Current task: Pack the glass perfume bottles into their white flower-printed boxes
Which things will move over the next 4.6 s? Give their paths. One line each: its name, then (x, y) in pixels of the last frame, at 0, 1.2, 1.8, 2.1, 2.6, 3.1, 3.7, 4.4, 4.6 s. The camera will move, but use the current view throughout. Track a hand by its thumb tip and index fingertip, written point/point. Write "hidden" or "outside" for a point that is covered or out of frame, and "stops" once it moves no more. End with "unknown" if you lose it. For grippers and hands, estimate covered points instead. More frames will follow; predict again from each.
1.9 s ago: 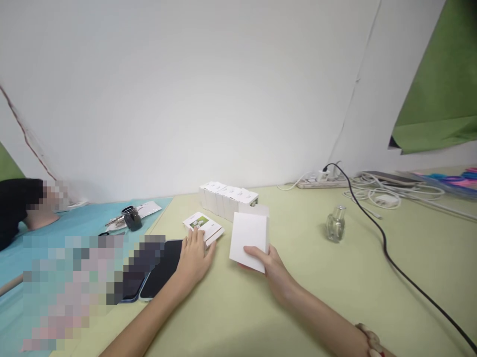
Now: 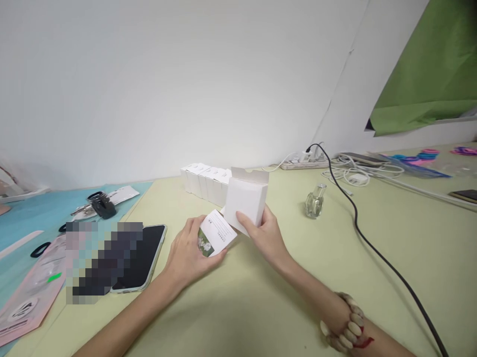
white flower-printed perfume box: (215, 234) (226, 241) (230, 235) (233, 240) (229, 250) (227, 260) (224, 264) (223, 282) (223, 283)
plain white cardboard box liner: (246, 200) (252, 203) (265, 195) (270, 206) (277, 213) stops
left hand: (221, 249)/(210, 218) (226, 268)/(232, 242) (219, 245)/(219, 227) (207, 239)/(219, 231) (209, 236)/(210, 237) (198, 222)/(205, 224) (211, 231)/(198, 228) (218, 236)/(210, 227) (219, 236)/(212, 229)
right hand: (240, 212)/(243, 201) (250, 206)/(251, 198) (262, 205)/(267, 196) (274, 204)/(291, 192) (232, 270)/(224, 220) (224, 232)/(229, 208) (225, 232)/(227, 220) (228, 222)/(223, 224) (229, 222)/(222, 224)

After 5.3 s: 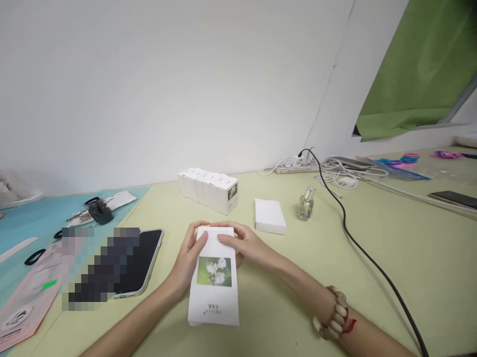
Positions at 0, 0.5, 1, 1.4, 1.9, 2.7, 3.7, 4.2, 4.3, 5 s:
white flower-printed perfume box: (215, 275) (231, 228) (216, 229) (203, 218) (199, 209) (199, 209) (199, 209) (199, 209) (199, 209) (190, 226)
plain white cardboard box liner: (270, 215) (270, 215) (269, 210) (264, 189) (213, 238) (217, 240) (221, 246) (226, 242) (227, 240) (227, 195)
left hand: (205, 232)/(204, 225) (215, 247)/(206, 218) (213, 240)/(210, 236) (203, 233)/(199, 232) (206, 238)/(193, 217) (200, 234)/(197, 217) (209, 251)/(223, 240) (228, 253)/(224, 234) (224, 248)/(219, 229) (200, 232)/(186, 209)
right hand: (220, 233)/(214, 225) (237, 213)/(222, 225) (254, 218)/(268, 198) (264, 201)/(272, 183) (239, 221)/(217, 227) (231, 232)/(218, 211) (226, 234)/(234, 202) (223, 241)/(231, 224) (225, 240)/(228, 221) (231, 189)/(232, 172)

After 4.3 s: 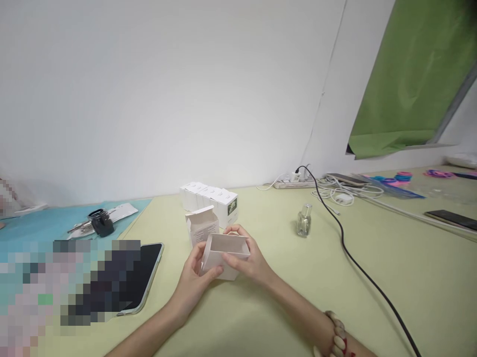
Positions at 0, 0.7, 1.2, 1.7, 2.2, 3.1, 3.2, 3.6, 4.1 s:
white flower-printed perfume box: (201, 225) (192, 240) (205, 255) (209, 257) (207, 254) stops
plain white cardboard box liner: (226, 255) (225, 211) (195, 207) (196, 207) (204, 210) (196, 219) (197, 220) (200, 220) (201, 224)
left hand: (223, 264)/(219, 244) (200, 246)/(188, 224) (200, 248)/(190, 227) (206, 253)/(195, 236) (203, 251)/(186, 235) (206, 254)/(196, 233) (205, 254)/(191, 233) (206, 256)/(193, 235) (204, 253)/(187, 231)
right hand: (224, 255)/(227, 236) (230, 206)/(231, 188) (206, 199)/(203, 179) (208, 211)/(220, 193) (214, 213)/(194, 189) (196, 216)/(185, 205) (195, 216)/(185, 206) (198, 216)/(187, 208) (207, 211)/(206, 214)

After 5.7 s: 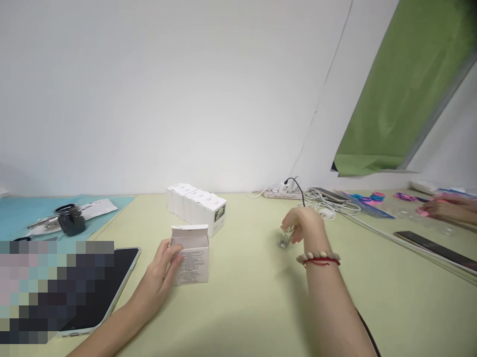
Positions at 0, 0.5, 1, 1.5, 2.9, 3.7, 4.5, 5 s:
glass perfume bottle: hidden (261, 230) (253, 230) (261, 254) (191, 237) hidden hidden hidden
left hand: (178, 258)/(184, 253) (178, 258)/(185, 254) (178, 258)/(184, 253) (181, 264)/(185, 249) (182, 267)/(182, 245) (181, 261)/(185, 241) (180, 258)/(189, 241) (178, 260)/(187, 245)

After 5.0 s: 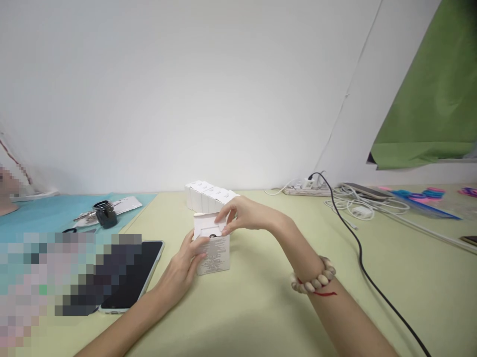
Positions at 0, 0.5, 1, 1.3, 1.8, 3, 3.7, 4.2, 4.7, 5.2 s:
white flower-printed perfume box: (213, 250) (213, 250) (213, 250) (213, 251) (213, 252) (213, 253) (216, 255) (230, 259) (257, 232) (245, 221)
left hand: (200, 255)/(207, 241) (194, 250)/(203, 242) (198, 252)/(206, 241) (200, 252)/(203, 241) (203, 255)/(203, 244) (201, 253)/(204, 241) (203, 256)/(204, 235) (216, 277)/(199, 232) (210, 272)/(207, 241) (211, 273)/(208, 242)
right hand: (223, 237)/(217, 226) (226, 231)/(218, 234) (219, 232)/(212, 225) (219, 234)/(210, 234) (227, 241)/(213, 235) (226, 244)/(213, 238) (232, 262)/(213, 234) (250, 267)/(220, 231) (256, 233)/(254, 202) (242, 220)/(250, 190)

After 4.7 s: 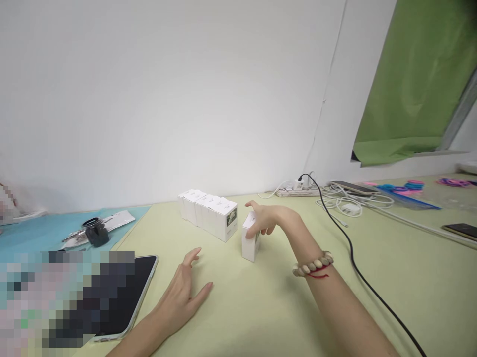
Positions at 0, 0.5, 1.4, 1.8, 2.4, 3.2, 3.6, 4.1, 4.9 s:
white flower-printed perfume box: (251, 237) (238, 227) (236, 226) (236, 226) (236, 226) (236, 226) (236, 226) (236, 228) (199, 264)
left hand: (205, 284)/(200, 251) (206, 284)/(202, 253) (208, 288)/(209, 259) (207, 280)/(202, 288) (205, 284)/(197, 298) (205, 284)/(197, 298) (207, 284)/(197, 298) (207, 280)/(202, 287) (207, 277)/(191, 244)
right hand: (249, 239)/(246, 208) (235, 227)/(241, 196) (238, 205)/(249, 194) (258, 223)/(261, 224) (253, 232)/(258, 233) (253, 225)/(257, 230) (254, 224)/(254, 219) (234, 246)/(245, 223) (212, 278)/(201, 258)

